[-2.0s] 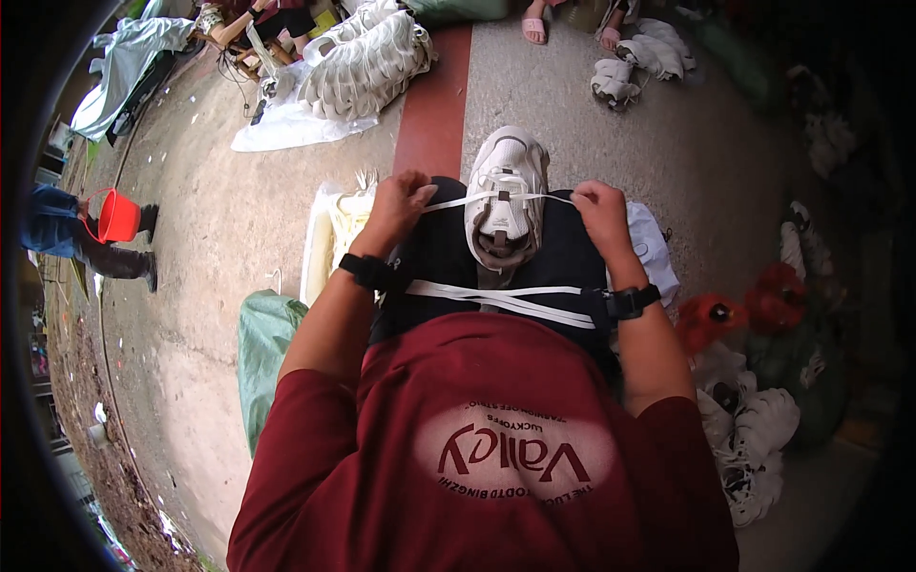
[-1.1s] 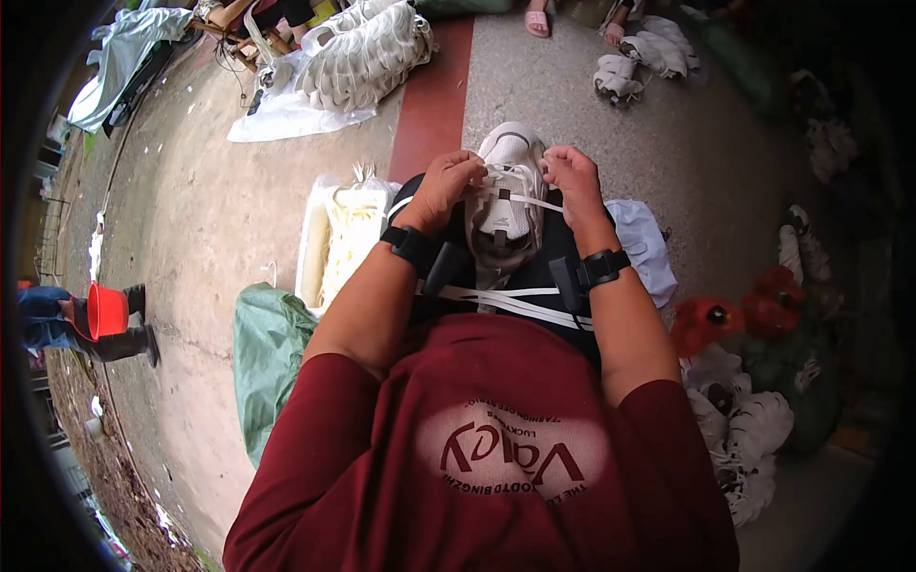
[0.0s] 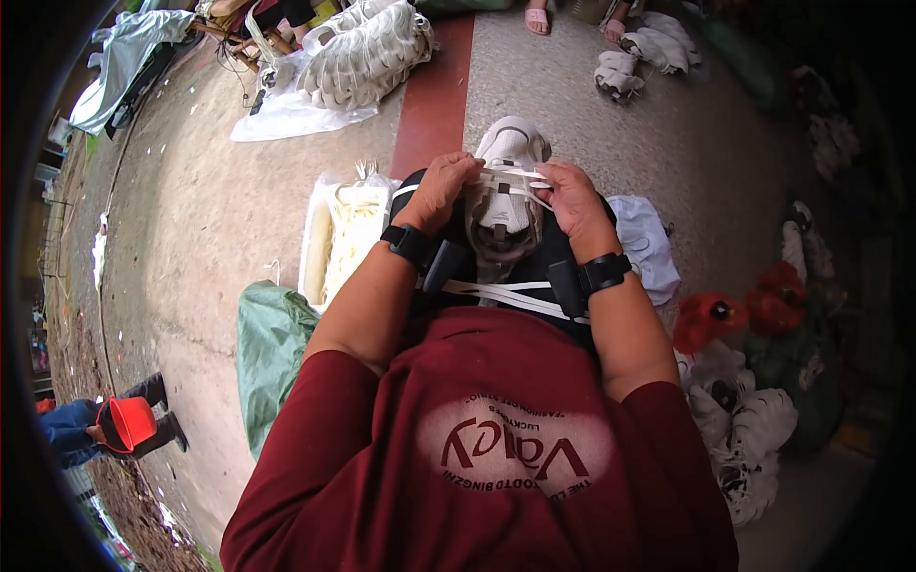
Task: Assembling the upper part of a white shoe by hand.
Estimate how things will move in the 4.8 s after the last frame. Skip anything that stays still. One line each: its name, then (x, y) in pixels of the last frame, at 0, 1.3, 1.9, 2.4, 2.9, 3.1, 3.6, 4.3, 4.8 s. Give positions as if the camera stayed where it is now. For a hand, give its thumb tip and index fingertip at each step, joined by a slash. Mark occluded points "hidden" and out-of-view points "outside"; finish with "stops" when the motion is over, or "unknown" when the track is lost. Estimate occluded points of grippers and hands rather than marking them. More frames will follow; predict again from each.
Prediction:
left hand: (482, 165)/(485, 173) (489, 193)/(481, 182) (490, 187)/(476, 201) (492, 190)/(481, 195) (494, 189)/(482, 204) (490, 189)/(479, 203) (478, 186)/(466, 186) (474, 210)/(468, 180) (479, 193)/(480, 179)
right hand: (545, 162)/(542, 167) (528, 190)/(528, 180) (536, 179)/(533, 172) (530, 179)/(526, 172) (519, 188)/(521, 191) (527, 168)/(525, 165) (520, 174)/(525, 176) (522, 199)/(528, 188) (530, 191)/(534, 184)

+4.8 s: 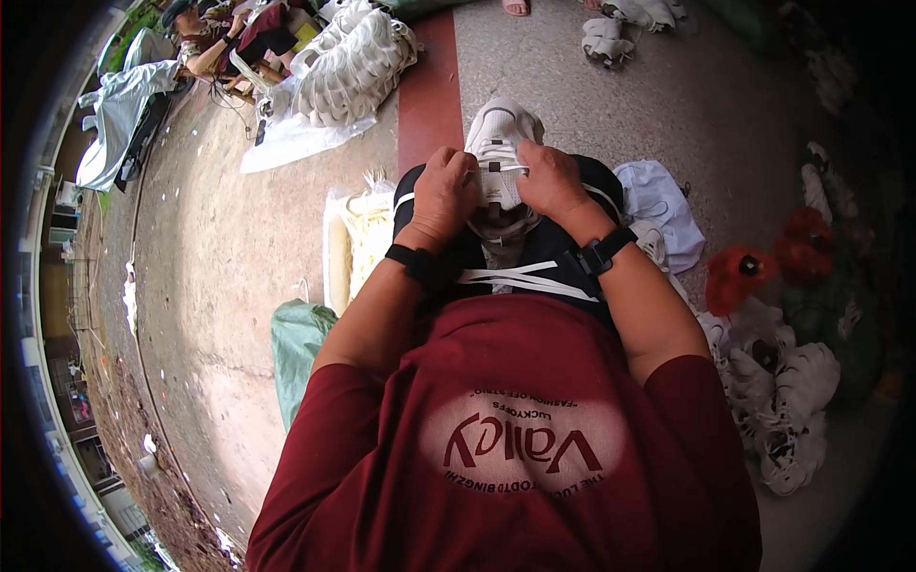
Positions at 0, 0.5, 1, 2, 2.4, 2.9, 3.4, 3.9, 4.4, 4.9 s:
white sneaker: (501, 170) (501, 171) (502, 171) (505, 169) (505, 169) (503, 170) (503, 170) (509, 170) (517, 172) (521, 171)
left hand: (473, 180)/(471, 166) (474, 175)/(481, 162) (479, 166)/(484, 159) (483, 170)/(488, 162) (474, 170)/(471, 172) (351, 227)/(350, 228) (384, 214)/(379, 205) (489, 202)/(469, 175) stops
right hand: (524, 169)/(528, 161) (515, 167)/(522, 170) (513, 163)/(512, 163) (527, 181)/(513, 172) (545, 177)/(548, 179) (655, 225)/(656, 227) (635, 230)/(638, 216) (551, 187)/(552, 173) (520, 156)/(529, 152) (526, 149)/(531, 151)

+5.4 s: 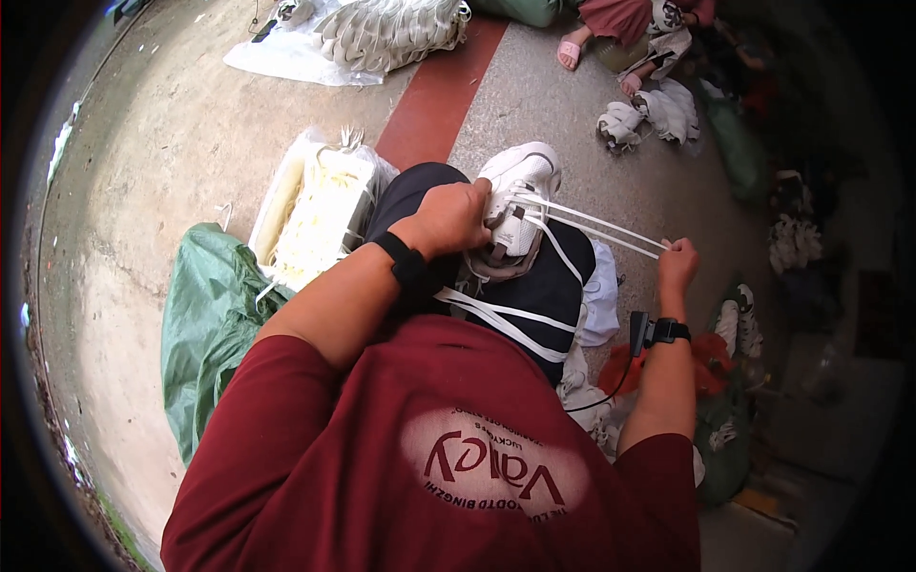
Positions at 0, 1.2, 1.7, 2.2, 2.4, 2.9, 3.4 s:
white sneaker: (515, 210) (507, 209) (507, 210) (504, 206) (504, 205) (497, 208) (494, 210)
flat white shoelace: (535, 206) (518, 207) (520, 210) (519, 209) (513, 206) stops
left hand: (479, 230)/(478, 196) (479, 227)/(473, 202) (478, 228)/(476, 200) (476, 230)/(472, 208) (478, 233)/(474, 205) (500, 183)/(509, 171) (516, 177)/(515, 168)
right hand: (659, 237)/(665, 239) (586, 314)/(588, 317) (604, 319)/(606, 314) (543, 243)/(553, 234) (520, 236)/(535, 217) (516, 238)/(532, 223) (514, 243)/(532, 216)

